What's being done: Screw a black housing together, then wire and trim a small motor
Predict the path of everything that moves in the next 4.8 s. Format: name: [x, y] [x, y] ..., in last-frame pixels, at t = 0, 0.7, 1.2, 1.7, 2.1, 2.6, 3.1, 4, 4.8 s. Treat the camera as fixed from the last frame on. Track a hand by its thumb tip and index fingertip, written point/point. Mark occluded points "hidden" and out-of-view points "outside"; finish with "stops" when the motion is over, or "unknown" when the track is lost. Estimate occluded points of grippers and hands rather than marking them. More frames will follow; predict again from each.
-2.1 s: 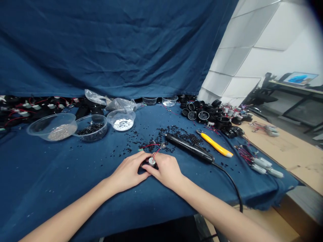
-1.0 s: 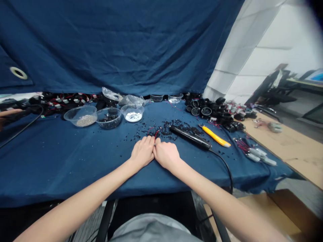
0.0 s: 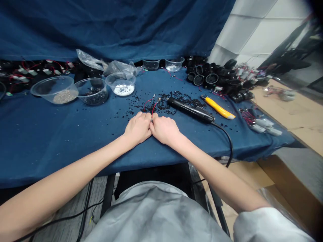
small grey motor with red wires: [151, 120] [156, 121] [165, 118] [168, 116] [146, 98] [144, 112] [146, 117] [148, 119] [147, 120]
yellow utility knife: [219, 108] [219, 108] [219, 108] [219, 108] [219, 108] [214, 106] [196, 124] [179, 130] [179, 129]
left hand: [150, 124]/[150, 123] [153, 131]/[151, 122] [159, 130]/[158, 134] [169, 130]/[163, 112] [151, 99]/[155, 99] [151, 116]/[148, 112] [153, 121]/[150, 112] [150, 124]/[153, 114] [153, 126]/[154, 115]
right hand: [150, 122]/[154, 122] [153, 116]/[157, 125] [164, 113]/[165, 127] [173, 105]/[161, 123] [182, 118]/[176, 130] [210, 109]/[213, 107] [188, 131]/[185, 117] [175, 137]/[171, 122] [175, 135]/[171, 120]

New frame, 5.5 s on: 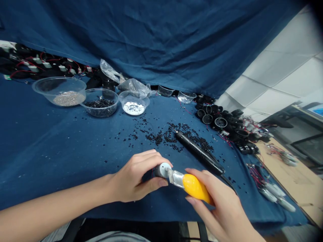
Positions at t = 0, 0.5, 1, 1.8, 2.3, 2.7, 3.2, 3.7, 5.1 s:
small grey motor with red wires: [163, 171] [162, 167] [169, 179] [166, 170] [170, 182] [166, 175] [166, 172] [165, 171] [167, 177]
yellow utility knife: [196, 188] [196, 180] [202, 159] [191, 178] [197, 167] [192, 185] [195, 186] [200, 184] [203, 190]
left hand: [170, 184]/[174, 171] [170, 180]/[168, 176] [175, 184]/[173, 191] [171, 178]/[172, 180] [176, 187]/[177, 189] [171, 185]/[173, 175] [169, 179]/[172, 172] [167, 178]/[170, 168] [167, 180]/[171, 168]
right hand: [191, 197]/[188, 174] [190, 187]/[187, 169] [195, 164]/[195, 156] [185, 194]/[184, 172] [192, 179]/[189, 169] [188, 204]/[187, 180] [191, 201]/[189, 179] [197, 198]/[192, 176] [198, 200]/[192, 182]

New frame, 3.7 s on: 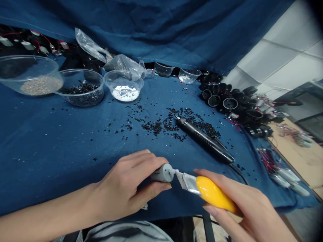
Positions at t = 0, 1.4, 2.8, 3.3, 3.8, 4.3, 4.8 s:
small grey motor with red wires: [163, 173] [167, 181] [168, 184] [169, 194] [165, 188] [166, 188] [168, 192]
yellow utility knife: [213, 194] [215, 197] [219, 210] [216, 206] stops
left hand: [166, 182]/[170, 169] [166, 184]/[171, 168] [168, 185]/[171, 172] [171, 194]/[174, 176] [173, 199]/[175, 180] [171, 198]/[174, 180] [176, 203]/[180, 185]
right hand: [206, 204]/[199, 175] [206, 202]/[198, 179] [212, 229]/[201, 190] [207, 222]/[198, 185] [203, 219]/[197, 182] [203, 219]/[196, 184] [203, 225]/[197, 186]

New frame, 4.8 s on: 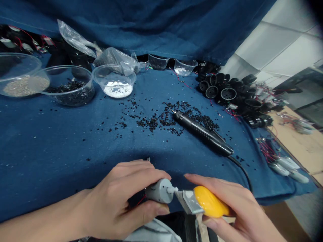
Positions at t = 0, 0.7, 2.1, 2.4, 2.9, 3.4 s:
small grey motor with red wires: [160, 191] [160, 182] [162, 186] [160, 184] [161, 184] [157, 181]
yellow utility knife: [210, 202] [208, 194] [204, 200] [204, 202] [198, 158] [206, 162]
left hand: [169, 203]/[174, 183] [171, 208]/[175, 193] [165, 194]/[166, 175] [166, 197]/[170, 184] [162, 191]/[166, 172] [158, 184]/[164, 168]
right hand: [200, 221]/[193, 182] [201, 194]/[192, 171] [196, 216]/[189, 181] [192, 207]/[185, 177] [190, 160]/[193, 147] [178, 187]/[173, 181]

